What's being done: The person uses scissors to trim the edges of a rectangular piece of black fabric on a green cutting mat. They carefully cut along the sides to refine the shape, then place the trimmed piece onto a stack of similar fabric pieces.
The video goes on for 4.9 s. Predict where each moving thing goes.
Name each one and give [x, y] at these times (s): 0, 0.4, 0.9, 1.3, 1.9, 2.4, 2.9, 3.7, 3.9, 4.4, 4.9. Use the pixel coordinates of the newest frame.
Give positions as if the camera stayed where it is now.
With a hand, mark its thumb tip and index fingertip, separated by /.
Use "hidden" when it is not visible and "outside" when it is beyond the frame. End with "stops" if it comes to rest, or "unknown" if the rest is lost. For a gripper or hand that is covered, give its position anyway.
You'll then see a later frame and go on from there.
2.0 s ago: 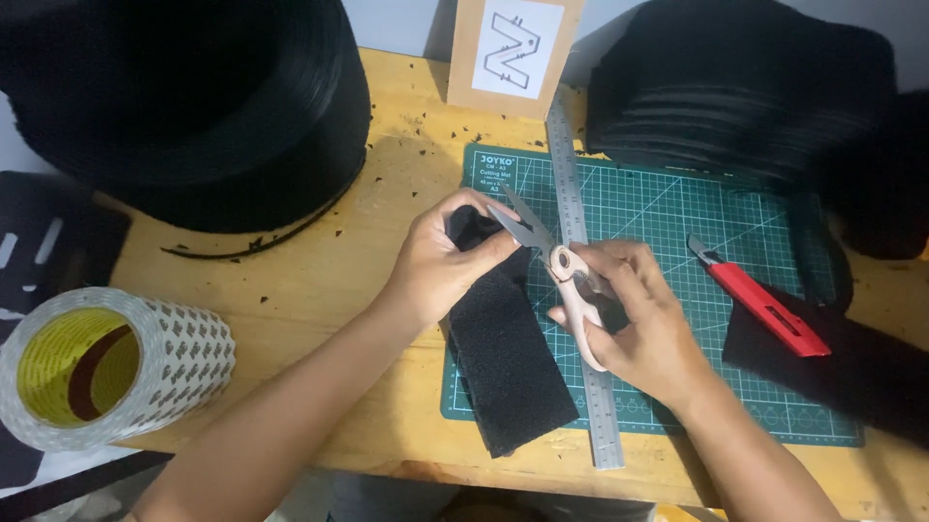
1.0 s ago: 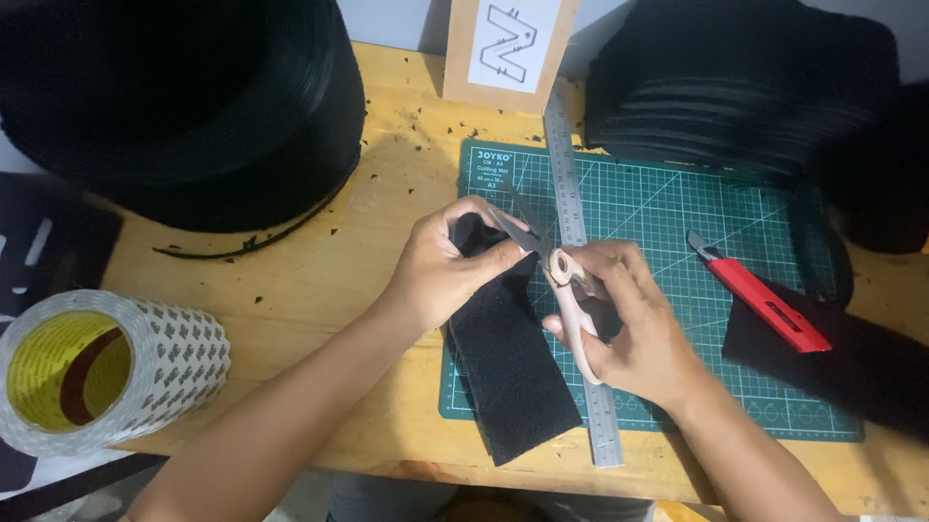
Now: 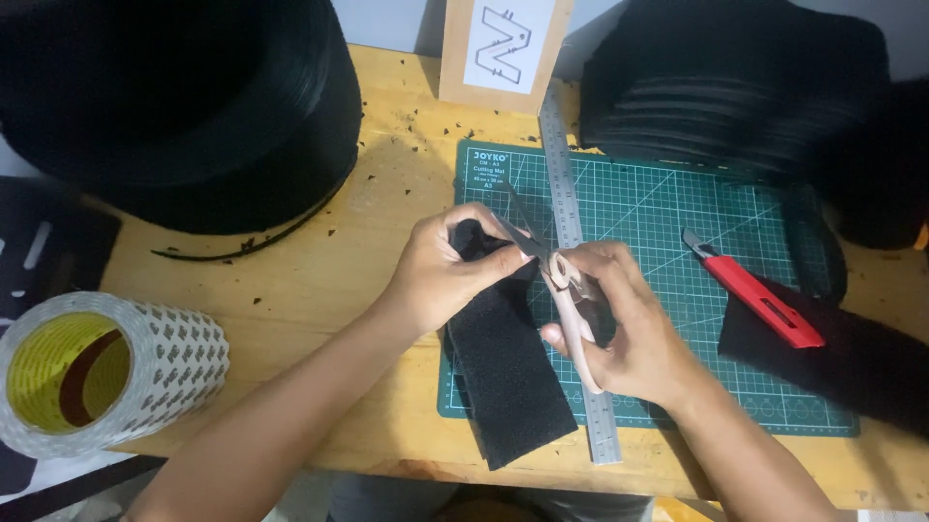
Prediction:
pale pink-handled scissors: [559, 276] [562, 272] [560, 268] [618, 228] [619, 238] [636, 235] [605, 247] [583, 266] [580, 267] [607, 255] [606, 249]
rectangular black fabric piece: [501, 347] [498, 343] [497, 343] [497, 337] [498, 358] [495, 343] [467, 356] [386, 304] [385, 300] [415, 295] [417, 281]
left hand: [531, 253]/[515, 242] [529, 249]/[516, 236] [533, 245]/[524, 231] [522, 230]/[522, 206] [541, 278]/[534, 257] [520, 235]/[513, 219] [522, 247]/[530, 227] [528, 246]/[534, 239] [528, 249]/[534, 242] [559, 290]/[562, 280] [552, 278]/[556, 262]
right hand: [548, 328]/[559, 260] [553, 322]/[561, 258] [554, 311]/[560, 260] [581, 280]/[593, 246] [577, 287]/[598, 253] [587, 279]/[613, 250] [572, 296]/[589, 261] [555, 311]/[562, 283] [554, 319]/[561, 287] [566, 303]/[575, 273] [561, 296]/[577, 265]

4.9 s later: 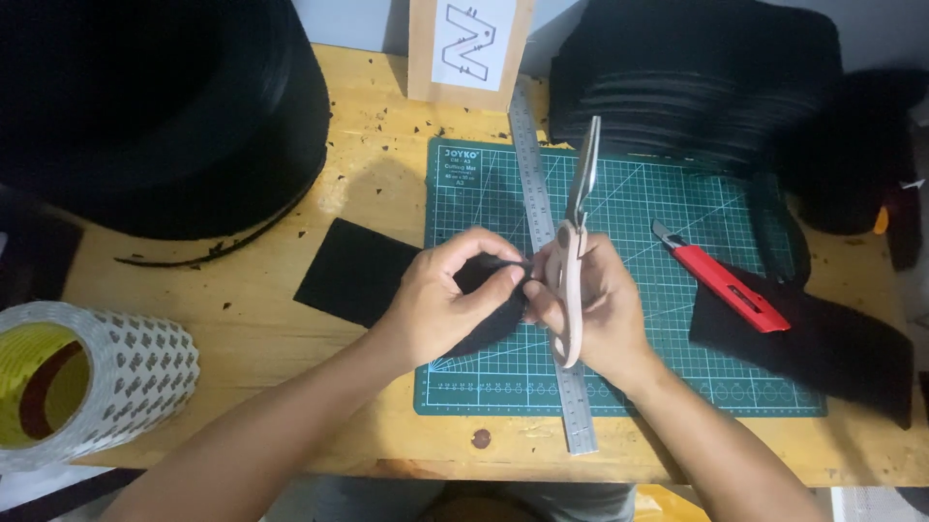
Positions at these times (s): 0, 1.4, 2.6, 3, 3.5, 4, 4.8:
pale pink-handled scissors: [570, 242] [539, 263] [535, 262] [531, 266] stops
rectangular black fabric piece: [385, 280] [456, 289] [451, 301] [452, 306] [450, 308] stops
left hand: [518, 272]/[522, 257] [484, 238]/[493, 224] [490, 235]/[494, 226] [496, 244]/[501, 233] [493, 243]/[499, 235] [494, 244]/[500, 239] [497, 247]/[502, 242]
right hand: [529, 290]/[543, 258] [526, 303]/[538, 235] [527, 297]/[532, 245] [519, 306]/[526, 244] [517, 306]/[526, 248] [517, 313]/[521, 246] [524, 307]/[526, 251]

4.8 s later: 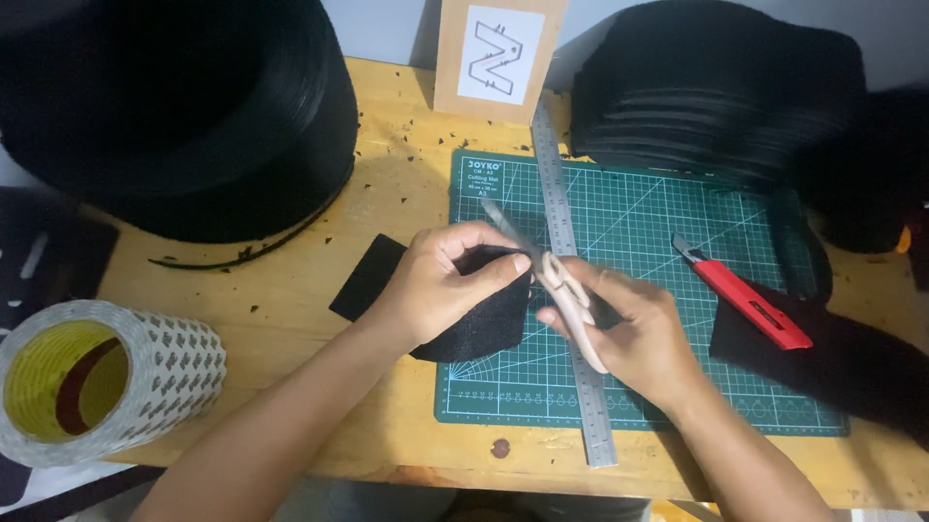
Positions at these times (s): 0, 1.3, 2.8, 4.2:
pale pink-handled scissors: [555, 281] [631, 226] [558, 259] [554, 271]
rectangular black fabric piece: [472, 322] [489, 223] [500, 357] [503, 344]
left hand: [524, 259]/[528, 253] [416, 151]/[410, 154] [528, 247]/[530, 235] [521, 248]/[520, 230]
right hand: [548, 318]/[551, 263] [595, 287]/[615, 241] [533, 300]/[546, 257] [545, 306]/[564, 257]

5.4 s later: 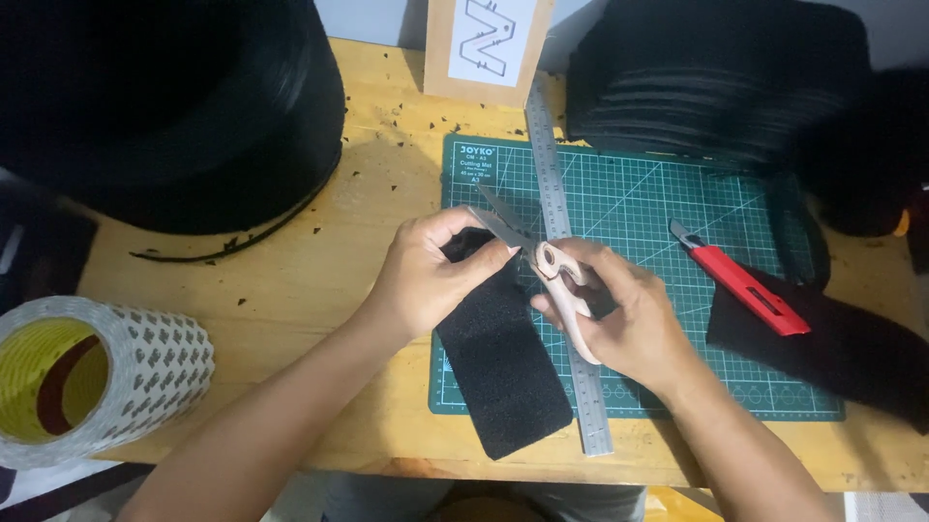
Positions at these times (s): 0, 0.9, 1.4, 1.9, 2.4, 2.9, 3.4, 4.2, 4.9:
pale pink-handled scissors: [549, 265] [547, 271] [548, 272] [582, 238] [604, 217] [575, 239] [556, 247] [553, 267] [552, 268]
rectangular black fabric piece: [496, 345] [496, 351] [495, 353] [498, 356] [476, 322] [480, 291] [377, 271] [367, 263] [358, 264]
left hand: [516, 243]/[515, 231] [517, 246]/[518, 233] [523, 250]/[520, 238] [515, 246]/[522, 225] [496, 224]/[491, 214] [500, 229]/[505, 214] [512, 243]/[509, 233] [505, 244]/[505, 233] [514, 244]/[507, 233]
right hand: [537, 305]/[548, 250] [536, 319]/[544, 256] [538, 322]/[544, 260] [543, 288]/[558, 232] [565, 265]/[593, 221] [547, 282]/[570, 227] [537, 296]/[545, 246] [550, 307]/[553, 247] [546, 309]/[549, 251]

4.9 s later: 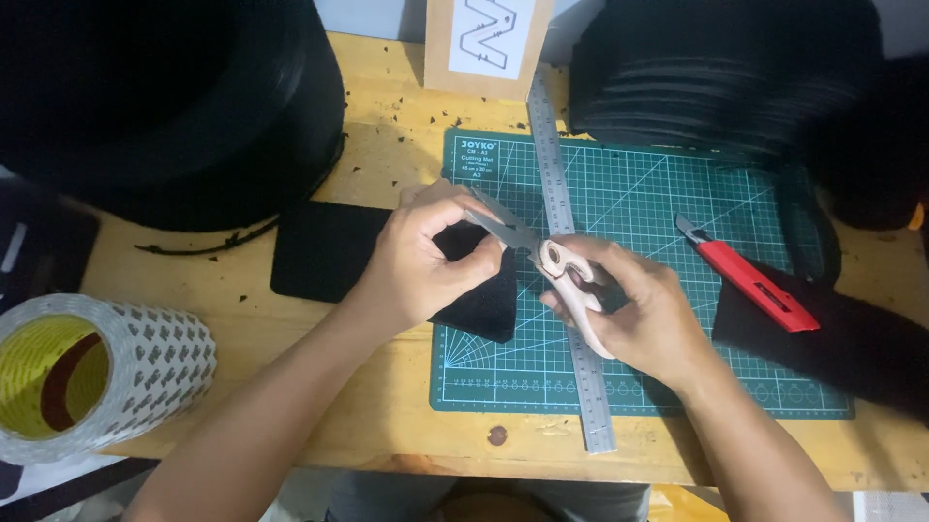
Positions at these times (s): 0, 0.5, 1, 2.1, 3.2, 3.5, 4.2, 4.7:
pale pink-handled scissors: [553, 264] [551, 265] [549, 267] [546, 271] [547, 271] [544, 270] [626, 202] [622, 214]
left hand: [513, 240]/[507, 229] [509, 244]/[502, 235] [510, 242]/[503, 233] [514, 248]/[511, 237] [522, 253]/[519, 249] [519, 249]/[514, 247] [493, 214]/[506, 197] [492, 219]/[499, 204]
right hand: [547, 305]/[550, 246] [543, 316]/[544, 254] [544, 315]/[543, 257] [538, 321]/[535, 254] [536, 318]/[537, 259] [541, 321]/[537, 258] [606, 245]/[640, 202] [639, 258]/[653, 219]

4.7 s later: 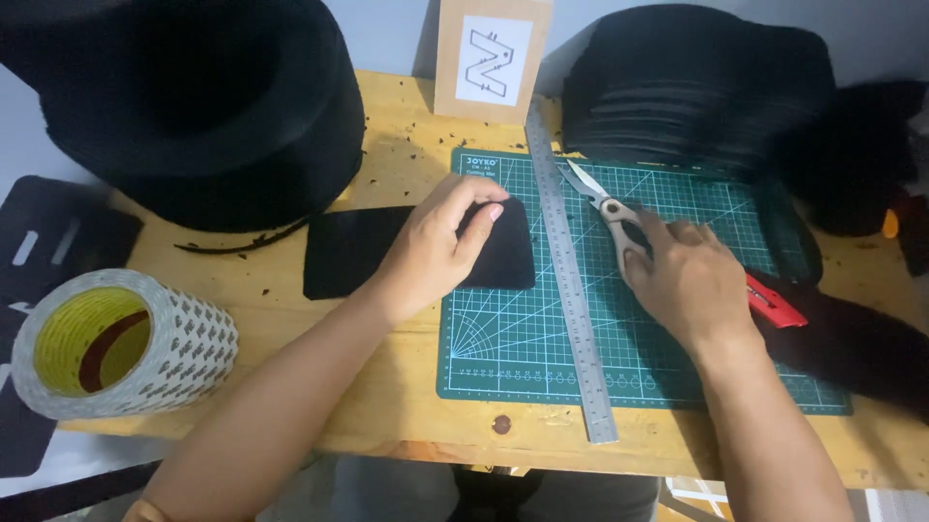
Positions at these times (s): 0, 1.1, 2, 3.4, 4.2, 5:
pale pink-handled scissors: [614, 215] [634, 249] stops
rectangular black fabric piece: [385, 249] [599, 179] [608, 248] [572, 182] [570, 177] [564, 178]
left hand: [496, 208]/[502, 196] [465, 167]/[437, 143] [507, 214]/[531, 198] [469, 178]/[463, 148] [457, 171]/[451, 154] [453, 181]/[446, 174]
right hand: [631, 254]/[642, 220] [665, 199]/[662, 193] [676, 257]/[678, 194] [675, 191]/[683, 183] [676, 187]/[687, 182] [664, 194]/[673, 183]

